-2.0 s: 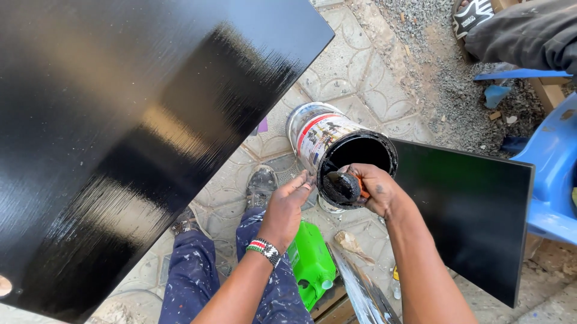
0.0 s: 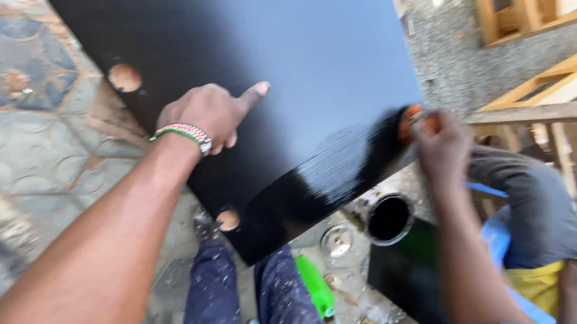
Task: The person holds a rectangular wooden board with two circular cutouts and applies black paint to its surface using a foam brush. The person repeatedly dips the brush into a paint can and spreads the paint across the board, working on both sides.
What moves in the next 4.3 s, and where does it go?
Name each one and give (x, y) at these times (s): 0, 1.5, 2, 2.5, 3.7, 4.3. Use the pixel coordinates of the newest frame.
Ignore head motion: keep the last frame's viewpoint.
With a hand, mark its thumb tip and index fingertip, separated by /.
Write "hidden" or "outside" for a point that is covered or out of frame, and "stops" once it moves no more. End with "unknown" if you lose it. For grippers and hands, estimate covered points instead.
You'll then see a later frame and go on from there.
black wooden board with two circular cutouts: (252, 99) (263, 84) (260, 80) (239, 117) stops
round foam brush with orange grip: (412, 124) (301, 138) (146, 239) (386, 224) (373, 221) (412, 223)
left hand: (269, 83)/(231, 144) (266, 67)/(230, 131) (263, 66)/(228, 133) (343, 289)/(347, 290) (376, 225)/(363, 211) (384, 246)/(391, 241)
right hand: (396, 129)/(402, 128) (322, 132)/(320, 132) (184, 234)/(181, 220) (384, 228)/(387, 220) (377, 216)/(376, 218) (422, 219)/(406, 212)

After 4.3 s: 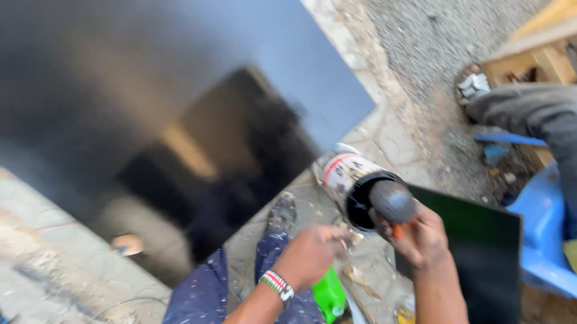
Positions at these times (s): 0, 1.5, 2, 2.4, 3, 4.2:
black wooden board with two circular cutouts: (162, 108) (194, 73) (205, 92) (209, 103) (179, 117) (179, 117)
round foam brush with orange grip: (393, 205) (99, 204) (73, 231) outside (272, 230) (361, 197)
left hand: (339, 242)/(353, 232) (51, 16)/(28, 103) (37, 17)/(18, 108) (29, 12)/(12, 106) (144, 152)/(108, 227) (347, 217)/(336, 208)
right hand: (404, 198)/(384, 193) (132, 195)/(124, 192) (109, 206)/(106, 212) outside (268, 222)/(265, 232) (363, 194)/(363, 200)

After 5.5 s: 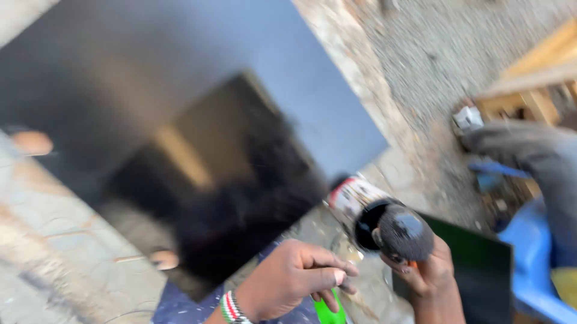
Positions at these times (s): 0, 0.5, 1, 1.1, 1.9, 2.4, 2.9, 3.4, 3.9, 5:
black wooden board with two circular cutouts: (180, 121) (164, 108) (175, 108) (180, 112) (197, 102) (210, 112) (220, 117) (226, 120) (212, 134) (212, 134)
round foam brush with orange grip: (404, 236) (183, 121) (161, 157) (267, 67) (308, 26) (137, 146) (11, 187) (282, 8) (141, 248) (361, 211)
left hand: (333, 261)/(342, 265) (14, 66)/(3, 121) (59, 40)/(8, 109) (65, 41)/(17, 112) (67, 38)/(12, 106) (64, 28)/(12, 101) (59, 30)/(21, 103) (54, 34)/(10, 109) (83, 194)/(14, 248) (345, 254)/(332, 241)
right hand: (406, 224)/(390, 216) (175, 122)/(180, 112) (183, 136)/(183, 137) (256, 69)/(264, 80) (294, 41)/(301, 47) (144, 143)/(142, 140) (24, 178)/(47, 196) (269, 26)/(271, 27) (144, 242)/(151, 227) (359, 210)/(357, 216)

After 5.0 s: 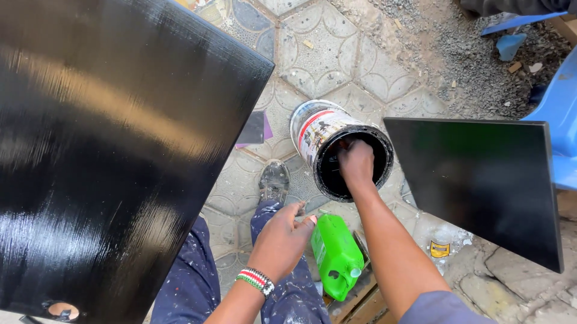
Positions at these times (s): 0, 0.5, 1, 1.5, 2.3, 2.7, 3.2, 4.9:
black wooden board with two circular cutouts: (104, 153) (104, 153) (104, 153) (104, 153) (17, 108) (31, 113) (14, 115) outside
round foam brush with orange grip: (346, 147) (340, 172) (344, 175) (239, 145) outside outside outside outside
left hand: (313, 217)/(303, 202) (310, 191)/(305, 173) (312, 196)/(308, 175) (75, 316)/(134, 290) outside outside outside outside
right hand: (343, 147)/(344, 154) (345, 167)/(344, 165) (348, 164)/(349, 167) (238, 115)/(225, 124) outside outside outside outside

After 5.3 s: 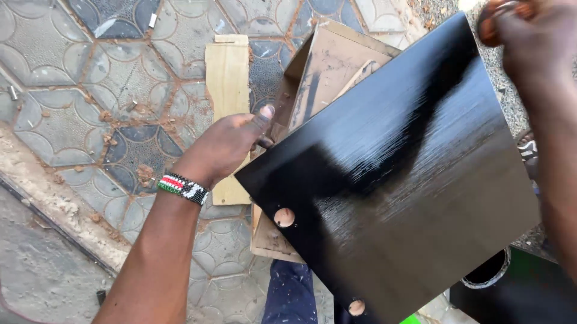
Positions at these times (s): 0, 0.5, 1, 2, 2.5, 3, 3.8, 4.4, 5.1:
black wooden board with two circular cutouts: (397, 180) (408, 165) (391, 177) (387, 179) (387, 179) (387, 179) (387, 179) (391, 182) (402, 188)
round foam brush with orange grip: (499, 20) (245, 179) outside (415, 258) (506, 297) (512, 286) outside (554, 85) (552, 88)
left hand: (270, 109)/(266, 133) (227, 88)/(256, 134) (212, 100)/(250, 138) (285, 239)/(284, 227) (424, 304)/(418, 288) (444, 317)/(436, 296) (298, 282)/(291, 262) (279, 262)/(288, 253) (279, 256)/(289, 239)
right hand: (483, 29)/(483, 31) (257, 199)/(249, 189) (483, 2)/outside (420, 261)/(427, 249) (522, 306)/(503, 286) (530, 305)/(507, 268) outside (527, 95)/(503, 106) (529, 98)/(526, 87)

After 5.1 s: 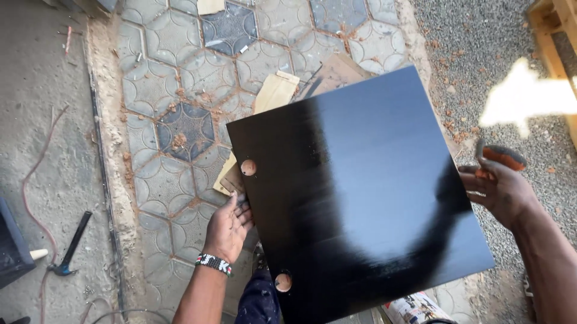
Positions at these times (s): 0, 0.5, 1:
black wooden board with two circular cutouts: (356, 193) (324, 209) (207, 156)
round foam brush with orange grip: (502, 158) (486, 206) (369, 198)
left hand: (234, 192)/(249, 191) (190, 183)/(211, 189) (61, 79)/(104, 110)
right hand: (483, 162)/(483, 154) (468, 203)/(469, 192) (352, 189)/(337, 181)

